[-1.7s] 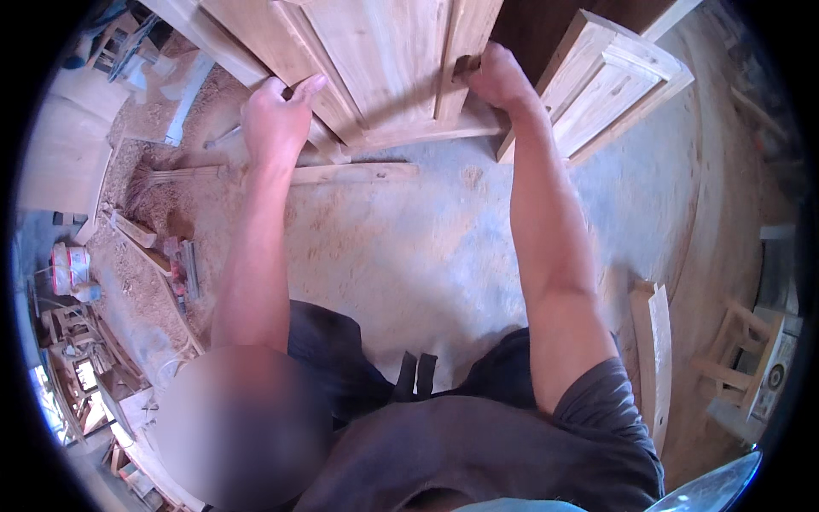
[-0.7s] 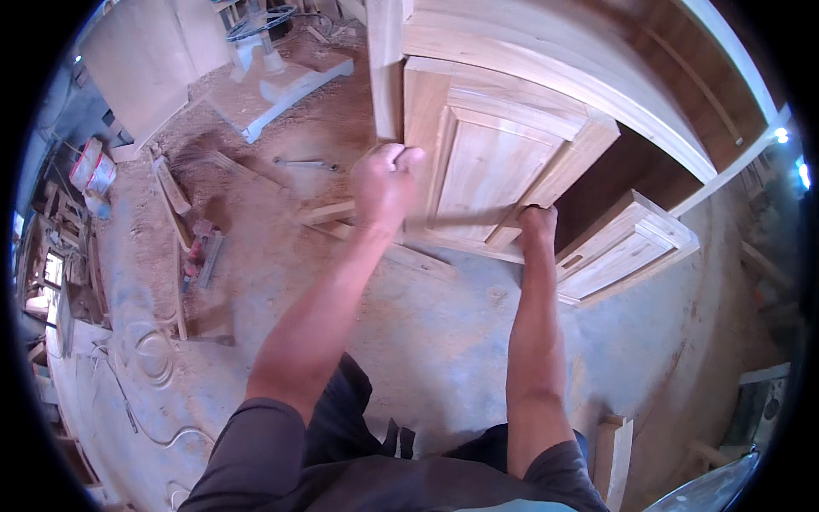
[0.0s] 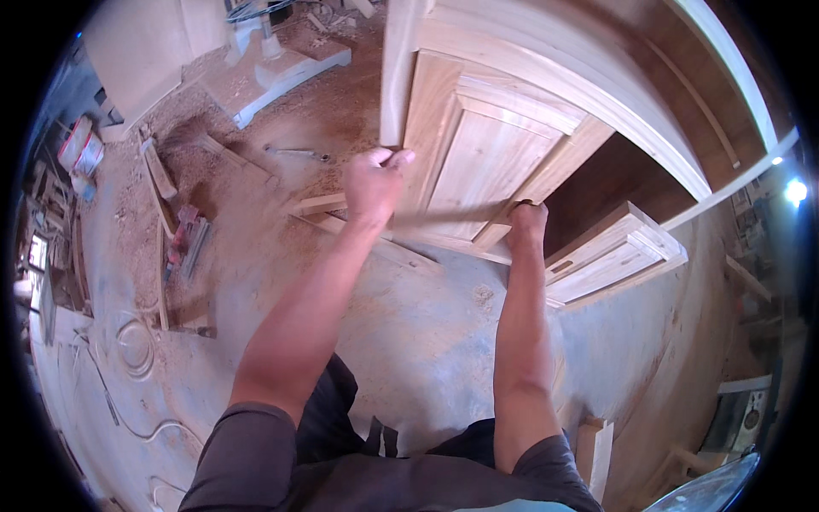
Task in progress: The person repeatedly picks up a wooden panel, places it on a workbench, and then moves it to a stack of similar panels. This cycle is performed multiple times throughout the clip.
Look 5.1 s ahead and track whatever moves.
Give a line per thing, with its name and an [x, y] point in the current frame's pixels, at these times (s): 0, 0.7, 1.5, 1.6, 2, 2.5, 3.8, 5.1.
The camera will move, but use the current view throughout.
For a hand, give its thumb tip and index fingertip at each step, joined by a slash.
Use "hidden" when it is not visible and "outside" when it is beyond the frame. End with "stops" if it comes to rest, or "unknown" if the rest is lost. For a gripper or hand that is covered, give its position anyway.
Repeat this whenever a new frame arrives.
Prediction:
wooden raised-panel cabinet door: [489, 156] [522, 163] [504, 161] [499, 164] [500, 162] [498, 157] [486, 169] [483, 174]
left hand: [408, 158]/[402, 161] [432, 220]/[396, 206] [417, 236]/[416, 233] [415, 227]/[417, 225] [414, 233]/[413, 233] [409, 232]/[402, 228] [419, 164]/[389, 138] [407, 173]/[403, 150]
right hand: [518, 202]/[518, 190] [531, 204]/[533, 192] [523, 202]/[528, 191] [520, 201]/[527, 190] [522, 203]/[522, 196] [518, 205]/[522, 193] [504, 238]/[510, 216] [509, 233]/[515, 217]

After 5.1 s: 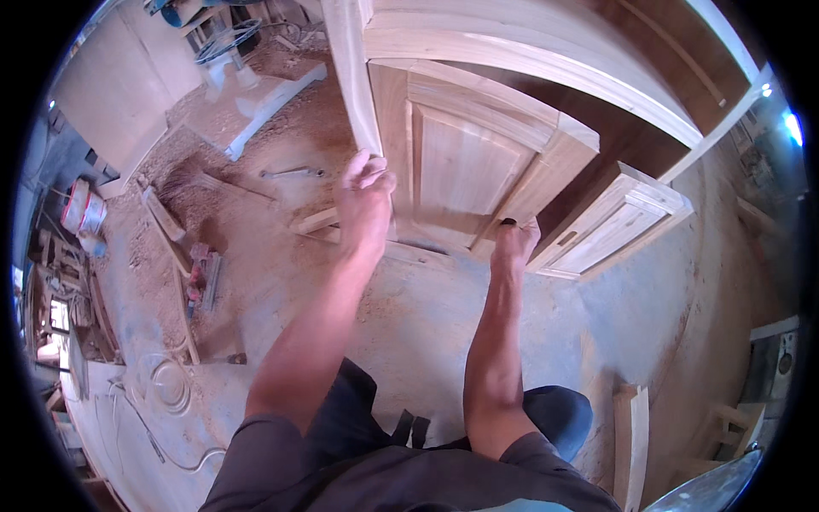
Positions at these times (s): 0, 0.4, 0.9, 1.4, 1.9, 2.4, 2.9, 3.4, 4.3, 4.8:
wooden raised-panel cabinet door: [470, 164] [471, 159] [477, 172] [453, 182] [456, 269] [322, 367] [55, 203] hidden hidden hidden
left hand: [393, 177]/[386, 155] [391, 176]/[376, 159] [393, 158]/[380, 135] [335, 135]/[317, 120] [299, 243]/[290, 234] [286, 438]/[312, 426] unknown
right hand: [507, 216]/[510, 199] [509, 205]/[510, 184] [506, 236]/[506, 219] [493, 246]/[494, 228] [467, 334]/[484, 316] [347, 434]/[359, 373] [66, 210]/[97, 219] [68, 160]/[57, 173] unknown

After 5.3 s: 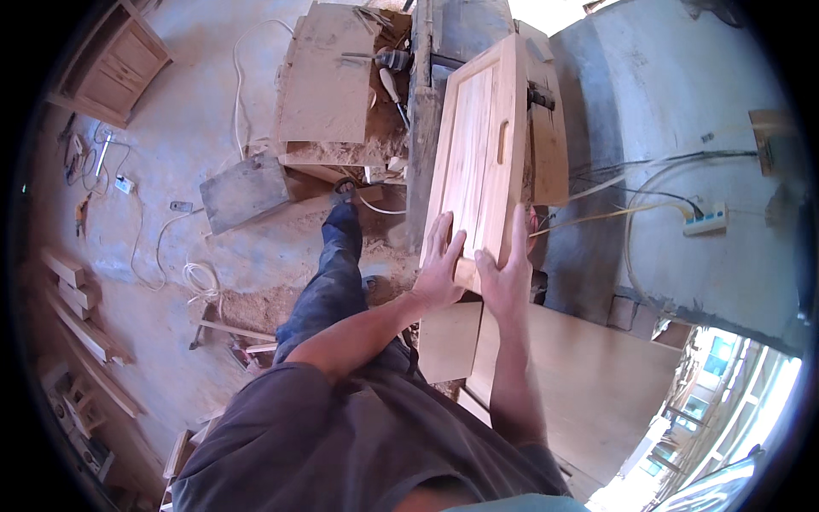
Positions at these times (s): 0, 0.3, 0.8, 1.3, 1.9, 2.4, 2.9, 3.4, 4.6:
wooden raised-panel cabinet door: [477, 151] [482, 129] [482, 79] [483, 29] outside [479, 12] [478, 120] [478, 131] [484, 84]
left hand: [468, 273]/[464, 231] [467, 253]/[472, 208] [475, 190]/[477, 143] [483, 122]/[481, 79] [482, 55]/[480, 20] [482, 94]/[477, 54] [463, 247]/[468, 199] [462, 257]/[467, 215] [482, 193]/[475, 149]
right hand: [485, 254]/[523, 208] [494, 224]/[525, 178] [502, 145]/[524, 106] [505, 68]/[524, 40] [499, 10]/outside [497, 41]/[517, 19] [494, 211]/[521, 168] [489, 235]/[520, 191] [500, 161]/[527, 121]

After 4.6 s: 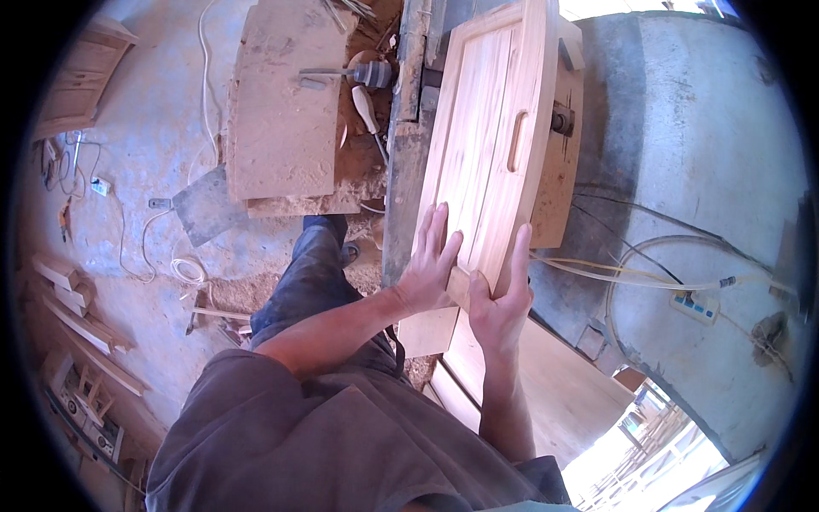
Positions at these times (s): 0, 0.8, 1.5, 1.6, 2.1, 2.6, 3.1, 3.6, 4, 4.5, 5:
wooden raised-panel cabinet door: [486, 143] [495, 67] [498, 24] [501, 19] [503, 3] [515, 55] [579, 250] [469, 270] [517, 217] [544, 160] [559, 146]
left hand: [462, 274]/[460, 234] [472, 211]/[476, 154] [486, 133]/[491, 72] [488, 121]/[492, 61] [497, 81]/[495, 23] [462, 43]/[441, 20] [600, 179]/[593, 150] [669, 48]/[662, 80] [736, 88]/[720, 126] unknown
right hand: [483, 276]/[528, 230] [511, 181]/[556, 126] [526, 88]/[560, 49] [530, 74]/[561, 36] [532, 30]/outside [574, 152]/[603, 116] [481, 292]/[497, 280] [426, 268]/[465, 248] [422, 240]/[469, 222] [421, 213]/[471, 187] [424, 200]/[476, 177]

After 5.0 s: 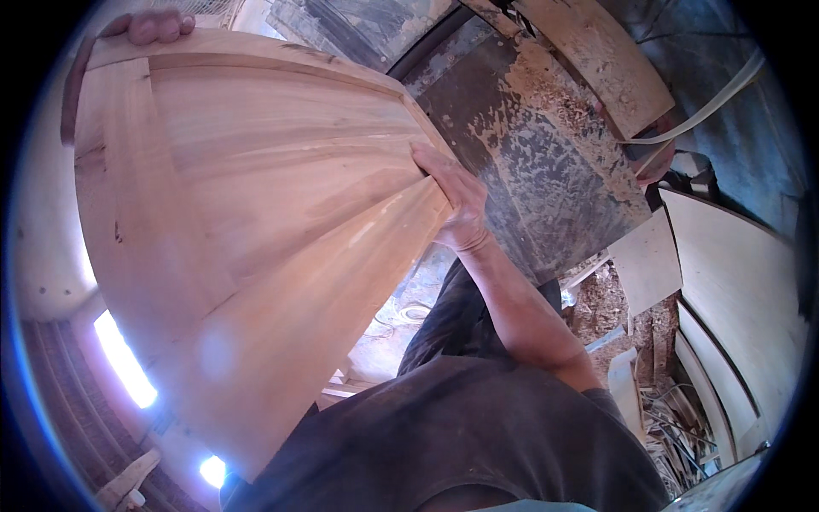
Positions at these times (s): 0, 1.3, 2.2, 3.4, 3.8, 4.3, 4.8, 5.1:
wooden raised-panel cabinet door: [275, 173] [262, 143] [224, 81] [302, 270] [305, 241] [285, 189] [264, 157] [259, 137]
left hand: [78, 89]/[118, 31] [99, 45]/[142, 3] [94, 53]/outside [274, 492]/[211, 447] [159, 336]/[175, 249] [118, 268]/[136, 204] [151, 258]/[119, 206] [130, 233]/[106, 179]
right hand: [412, 205]/[420, 154] [399, 179]/[401, 132] [355, 125]/[349, 84] [413, 258]/[401, 216] [430, 240]/[425, 200] [418, 204]/[421, 159] [397, 179]/[402, 137] [391, 173]/[392, 128]

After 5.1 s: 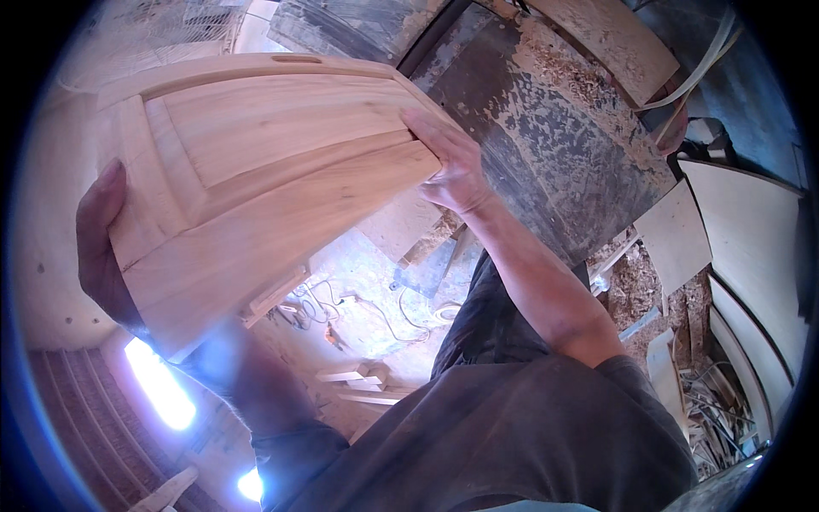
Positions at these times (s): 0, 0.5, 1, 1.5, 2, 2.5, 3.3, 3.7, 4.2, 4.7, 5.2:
wooden raised-panel cabinet door: [275, 131] [256, 103] [243, 80] [233, 70] [229, 69] [225, 66] [221, 65] [207, 67] [164, 149] [299, 267] [428, 296]
left hand: [146, 220]/[121, 170] [135, 190]/[109, 145] [108, 143]/[105, 112] [114, 119]/[108, 95] [119, 112]/[110, 89] [110, 111]/[103, 90] [113, 112]/[105, 89] [107, 106]/[112, 86] [62, 255]/[76, 182] [177, 427]/[119, 301] [333, 453]/[194, 355]
right hand: [412, 164]/[408, 117] [390, 143]/[379, 97] [362, 114]/[349, 76] [343, 100]/[332, 65] [331, 95]/[326, 60] [330, 94]/[322, 57] [324, 90]/[316, 53] [323, 84]/[309, 50] [382, 161]/[358, 116] [512, 286]/[485, 243] [604, 338]/[622, 278]

